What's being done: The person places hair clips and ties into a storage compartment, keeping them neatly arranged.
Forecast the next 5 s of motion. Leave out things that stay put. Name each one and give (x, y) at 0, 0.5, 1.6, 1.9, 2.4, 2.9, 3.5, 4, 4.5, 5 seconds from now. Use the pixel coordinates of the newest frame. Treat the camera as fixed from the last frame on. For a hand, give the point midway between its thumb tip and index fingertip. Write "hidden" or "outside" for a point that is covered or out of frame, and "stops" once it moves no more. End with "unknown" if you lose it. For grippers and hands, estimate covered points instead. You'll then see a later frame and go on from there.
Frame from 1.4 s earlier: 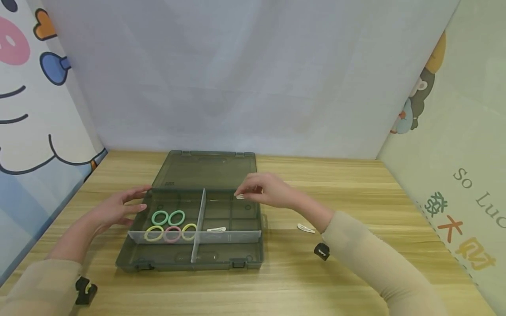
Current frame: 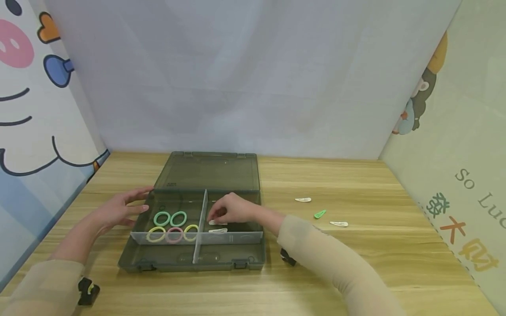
right hand: (210, 218) (210, 219) (233, 208) (248, 204) (274, 203) (290, 212) (295, 222) (296, 225) (296, 225) (292, 221)

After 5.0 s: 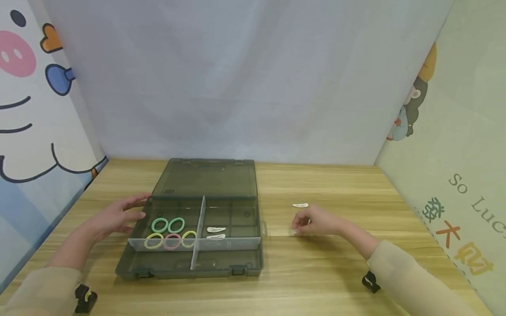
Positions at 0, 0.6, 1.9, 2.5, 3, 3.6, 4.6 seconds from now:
white snap hair clip: (296, 232) (286, 216) (238, 202) (222, 212) (217, 219) stops
right hand: (289, 227) (280, 213) (236, 199) (220, 209) (214, 215) (214, 217) (219, 214)

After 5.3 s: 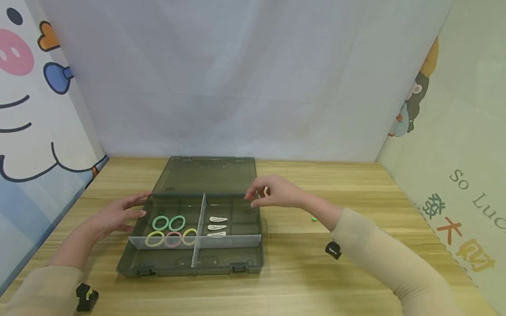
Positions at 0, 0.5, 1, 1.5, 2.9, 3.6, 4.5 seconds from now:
white snap hair clip: (301, 203) (301, 203) (301, 203) (301, 203) (299, 203) (288, 192) (265, 186)
right hand: (246, 201) (273, 198) (288, 196) (293, 196) (289, 199) (280, 190) (258, 185)

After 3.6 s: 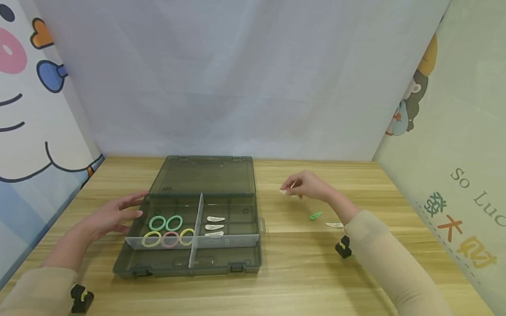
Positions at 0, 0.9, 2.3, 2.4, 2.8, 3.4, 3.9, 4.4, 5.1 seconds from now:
white snap hair clip: (286, 191) (262, 186) (236, 224) (236, 225) (239, 231) stops
right hand: (278, 190) (256, 184) (230, 220) (231, 222) (233, 227) (233, 229) (232, 224) (245, 215) (278, 207)

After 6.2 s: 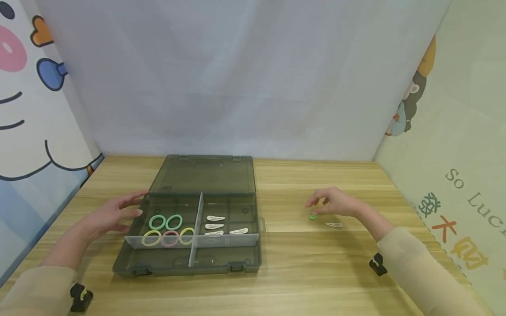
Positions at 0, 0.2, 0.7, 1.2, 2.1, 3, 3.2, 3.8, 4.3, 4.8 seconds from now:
green snap hair clip: (315, 216) (315, 216) (314, 216) (313, 216) (306, 207) (281, 192) (272, 188) (247, 196) (235, 206) (235, 217)
right hand: (303, 208) (303, 211) (304, 214) (304, 214) (298, 205) (275, 190) (267, 187) (244, 194) (233, 204) (230, 214)

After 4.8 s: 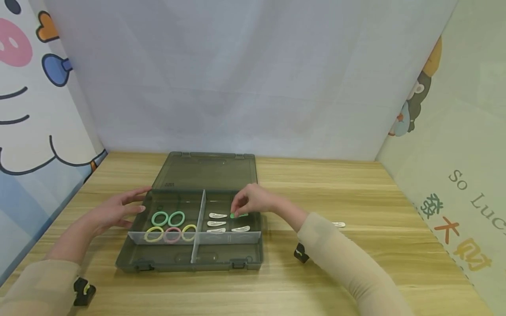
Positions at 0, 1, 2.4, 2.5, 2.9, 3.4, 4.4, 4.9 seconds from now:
right hand: (232, 212) (233, 218) (260, 205) (266, 203) (287, 201) (311, 206) (321, 218) (321, 219)

